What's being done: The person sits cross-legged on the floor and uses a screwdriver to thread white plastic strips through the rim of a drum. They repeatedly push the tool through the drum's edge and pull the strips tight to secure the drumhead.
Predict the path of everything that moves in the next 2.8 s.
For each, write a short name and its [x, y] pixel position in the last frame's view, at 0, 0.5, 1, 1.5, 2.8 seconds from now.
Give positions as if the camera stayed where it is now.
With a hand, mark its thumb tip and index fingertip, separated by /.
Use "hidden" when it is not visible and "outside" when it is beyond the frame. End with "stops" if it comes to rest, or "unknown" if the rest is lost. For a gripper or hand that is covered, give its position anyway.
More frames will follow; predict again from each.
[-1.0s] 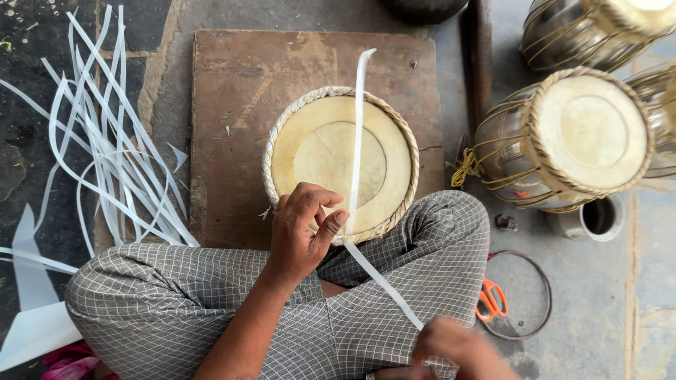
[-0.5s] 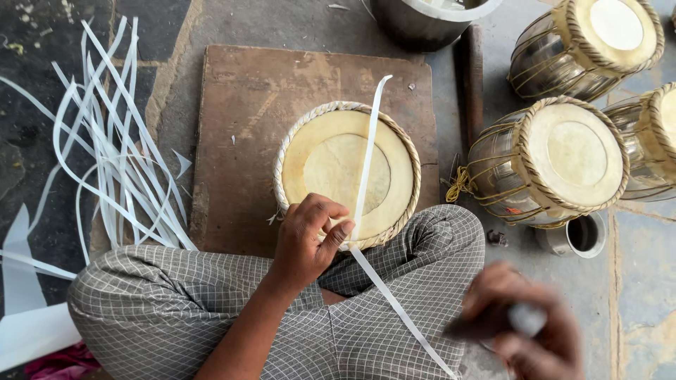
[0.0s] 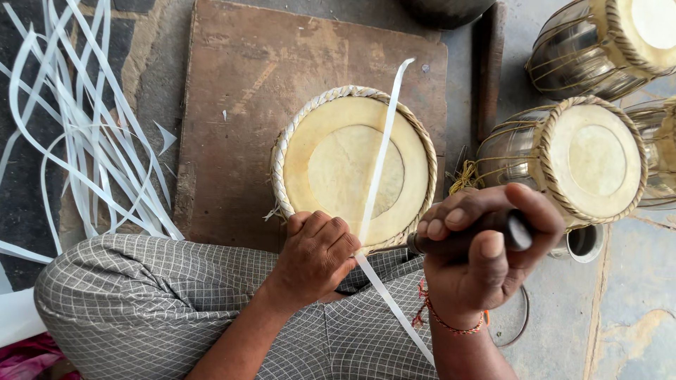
dark-handled screwdriver: [449, 241] [439, 215] [444, 275] [441, 268] [423, 290]
right hand: [498, 243]/[515, 199] [426, 220]/[449, 179] [480, 309]/[513, 279] [472, 305]/[501, 273] [426, 313]/[419, 275]

